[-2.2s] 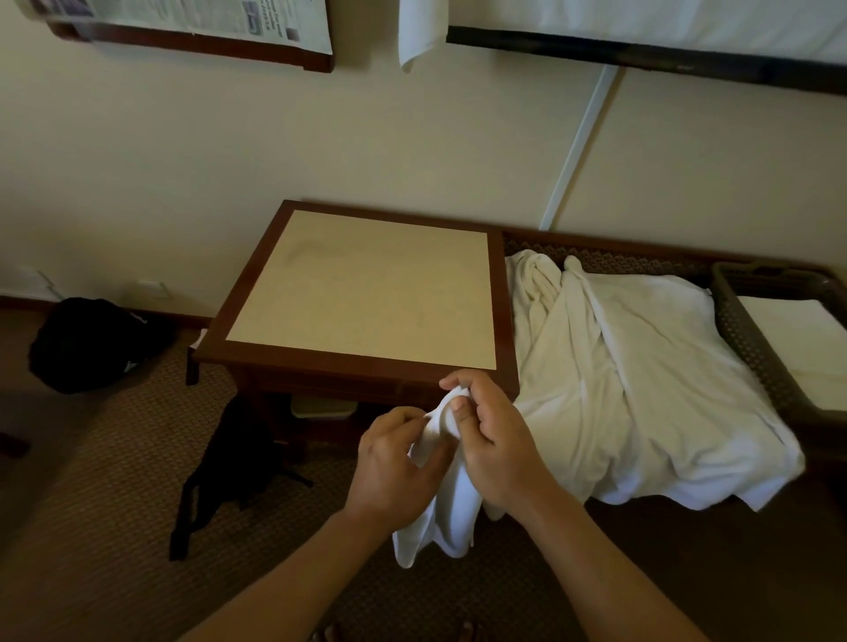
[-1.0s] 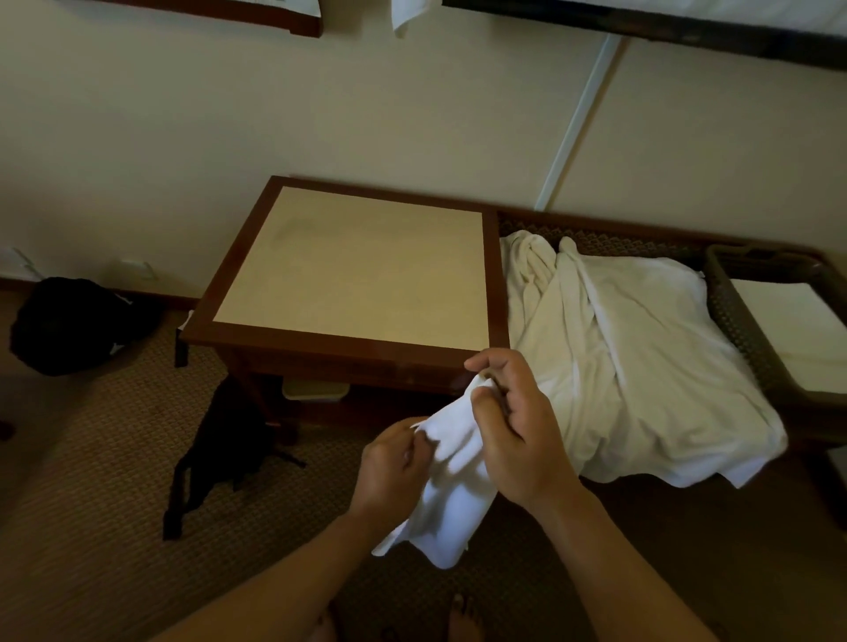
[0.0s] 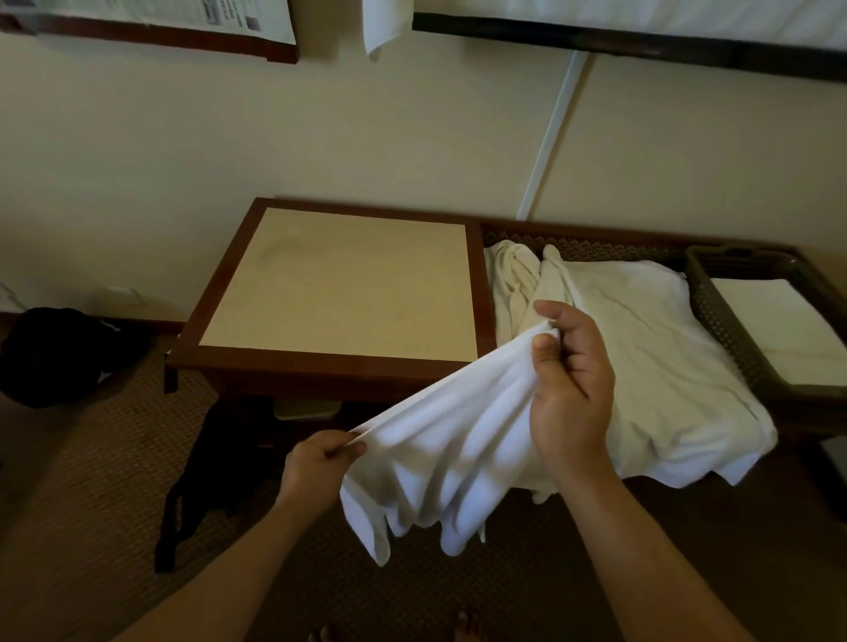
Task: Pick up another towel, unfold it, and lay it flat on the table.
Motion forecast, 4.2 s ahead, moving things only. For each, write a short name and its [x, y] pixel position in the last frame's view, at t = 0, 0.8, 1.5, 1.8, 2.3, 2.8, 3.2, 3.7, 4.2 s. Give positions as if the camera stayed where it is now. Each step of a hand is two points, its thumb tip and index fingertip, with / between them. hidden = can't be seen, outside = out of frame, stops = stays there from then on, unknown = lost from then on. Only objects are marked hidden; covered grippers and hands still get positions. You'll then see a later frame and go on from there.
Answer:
white towel: [443, 447] [411, 468] [454, 491] [442, 465] [382, 483] [379, 465] [367, 462] [357, 463] [390, 340]
left hand: [361, 444]/[365, 440] [430, 417]/[432, 387] [426, 435]/[432, 396] [378, 417]/[385, 415] [291, 434]/[294, 442] [272, 410]/[279, 411] [265, 417]/[273, 415] [269, 419]/[251, 435] [341, 256]/[307, 265]
right hand: [542, 339]/[535, 308] [431, 419]/[437, 408] [435, 430]/[439, 427] [485, 374]/[500, 368] [550, 380]/[550, 369] [537, 389]/[536, 375] [525, 387]/[524, 377] [542, 401]/[547, 391] [542, 268]/[540, 269]

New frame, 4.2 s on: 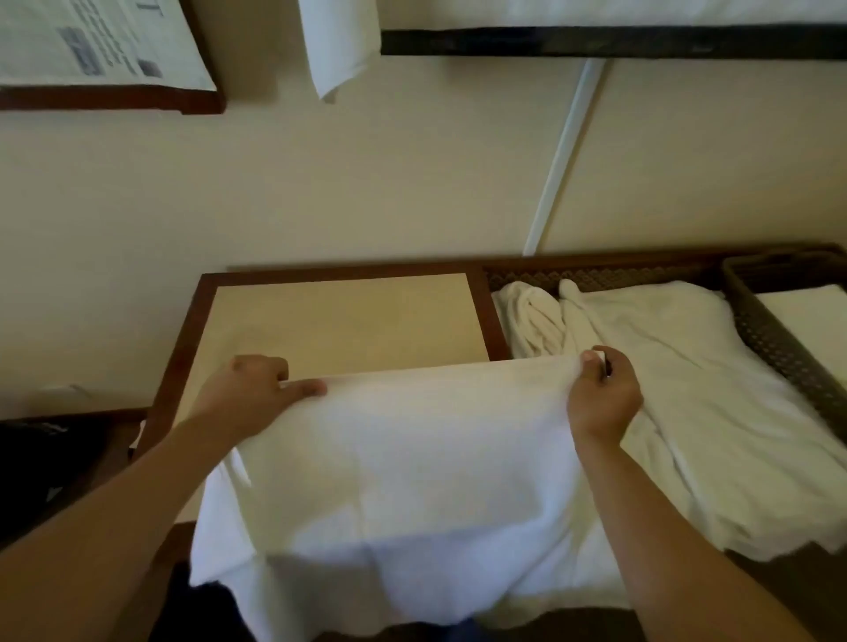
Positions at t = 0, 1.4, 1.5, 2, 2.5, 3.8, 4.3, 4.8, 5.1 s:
white towel: [410, 496] [362, 364] [351, 365] [345, 360] [330, 384] [343, 392] [347, 402] [335, 414] [351, 416]
left hand: [323, 382]/[277, 398] [250, 307]/[254, 307] [240, 293]/[244, 291] [241, 269]/[236, 271] [211, 290]/[187, 278] [310, 463]/[294, 431] [313, 463]/[297, 429] [487, 501]/[499, 476] [537, 484]/[520, 467]
right hand: [596, 357]/[590, 354] [338, 288]/[351, 268] [336, 289]/[349, 269] [336, 285]/[349, 266] [337, 289]/[350, 270] [391, 463]/[401, 422] [554, 455]/[548, 483] [583, 502]/[583, 495] [591, 505]/[581, 513]

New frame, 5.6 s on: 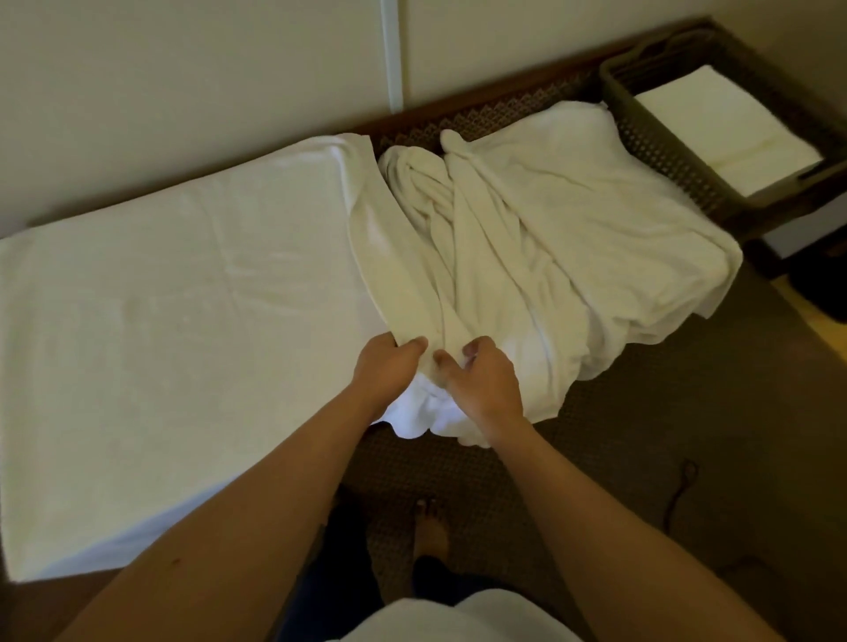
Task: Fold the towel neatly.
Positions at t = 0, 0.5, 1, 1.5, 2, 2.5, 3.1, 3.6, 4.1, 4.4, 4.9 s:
white towel: [205, 344] [208, 342] [216, 343] [226, 347] [235, 332] [237, 335] [229, 339] [239, 331] [245, 332] [241, 322] [313, 289]
left hand: [423, 336]/[428, 342] [429, 352]/[419, 366] [432, 348]/[426, 358] [455, 350]/[444, 350] [446, 328]/[453, 316] [422, 359]/[432, 336] [423, 364]/[434, 342] [394, 402]/[398, 358] [394, 363]/[386, 328] [379, 292]/[370, 271] [359, 147]/[353, 137]
right hand: [442, 351]/[465, 355] [466, 352]/[472, 362] [482, 373]/[492, 359] [523, 385]/[522, 362] [479, 350]/[473, 358] [496, 364]/[491, 370] [486, 353]/[484, 361] [485, 318]/[478, 335] [472, 304]/[470, 314] [434, 249]/[439, 274] [396, 184]/[394, 214]

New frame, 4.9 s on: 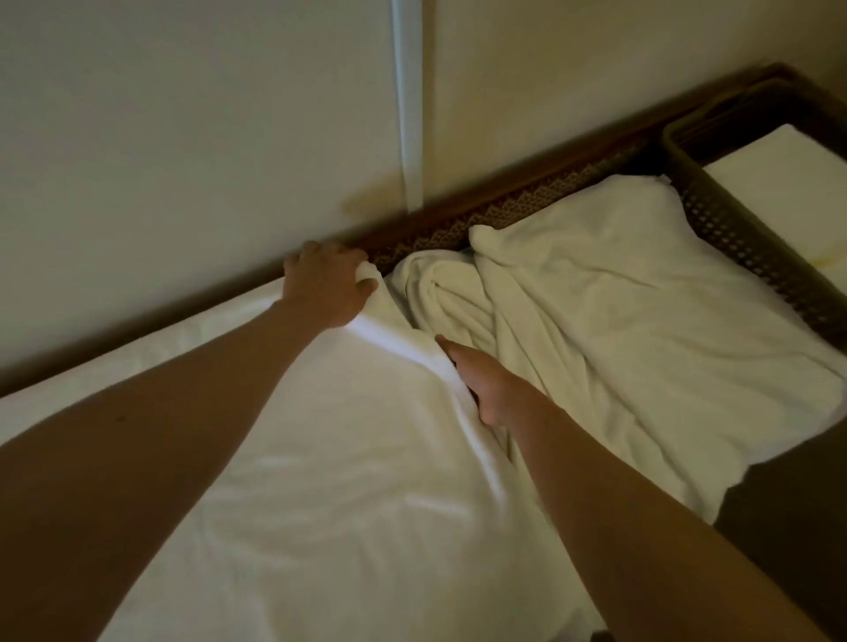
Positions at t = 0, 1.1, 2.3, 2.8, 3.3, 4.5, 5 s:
white towel: [318, 496] [324, 443] [281, 439] [258, 487] [248, 554] [210, 567] [176, 574]
left hand: [371, 279]/[361, 259] [373, 251]/[357, 247] [296, 296]/[261, 275] [245, 367]/[208, 336] [246, 506]/[214, 462] outside outside
right hand: [425, 335]/[419, 360] [409, 307]/[410, 321] [388, 224]/[388, 232] [325, 329]/[324, 288] [258, 447]/[258, 398] [204, 451]/[255, 402] outside

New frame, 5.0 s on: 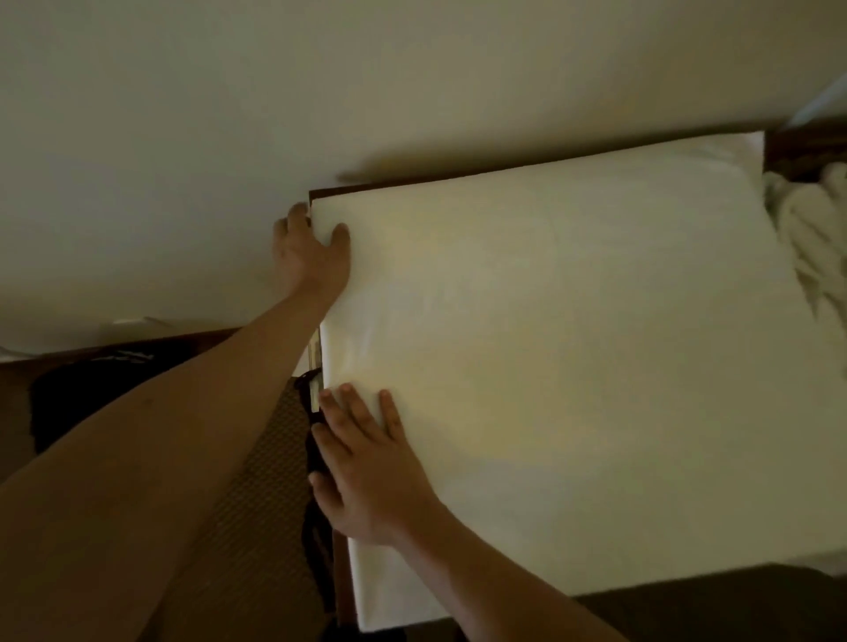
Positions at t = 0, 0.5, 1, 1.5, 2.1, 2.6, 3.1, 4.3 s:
white towel: [569, 371] [561, 399] [529, 437] [631, 408] [640, 329] [630, 309] [631, 301] [660, 334]
left hand: [338, 224]/[306, 208] [318, 239]/[313, 247] [241, 184]/[257, 175] [629, 131]/[624, 145] [587, 167]/[578, 146] [553, 168]/[521, 156] [551, 164]/[512, 166] [544, 249]/[535, 284]
right hand: [313, 473]/[322, 418] [316, 412]/[349, 394] [293, 364]/[285, 398] [748, 296]/[713, 331] [732, 188]/[733, 203] [720, 146]/[722, 163] [740, 133]/[737, 152] [757, 240]/[766, 254]

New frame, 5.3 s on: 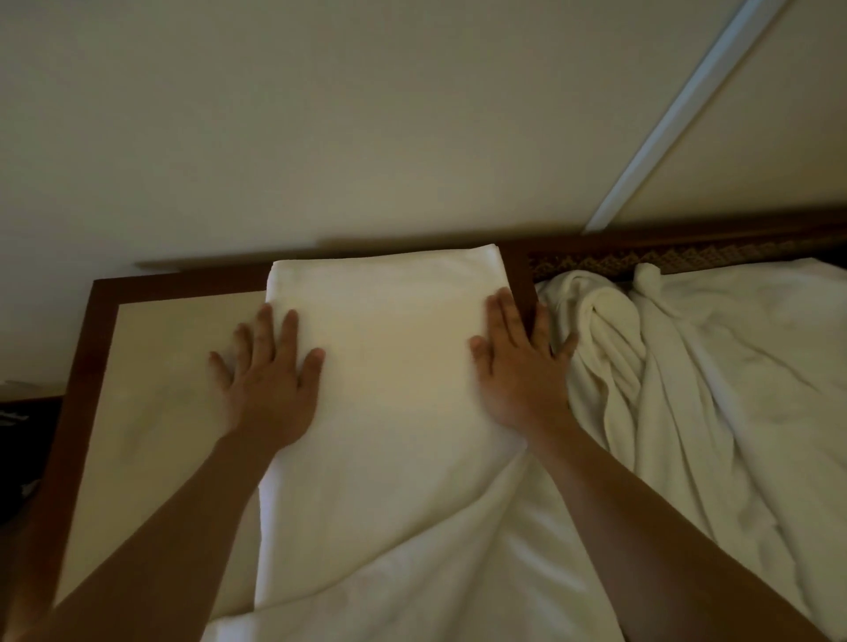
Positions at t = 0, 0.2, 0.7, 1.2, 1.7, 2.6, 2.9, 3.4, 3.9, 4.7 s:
white towel: [397, 457] [400, 452] [400, 432] [398, 492] outside outside outside outside outside [415, 629]
left hand: [312, 348]/[285, 313] [294, 351]/[268, 314] [321, 308]/[296, 269] [266, 415]/[267, 402] outside outside outside outside outside outside
right hand: [479, 338]/[496, 297] [516, 326]/[546, 295] [467, 279]/[483, 243] [445, 349]/[457, 318] outside/[397, 608] outside outside outside outside outside

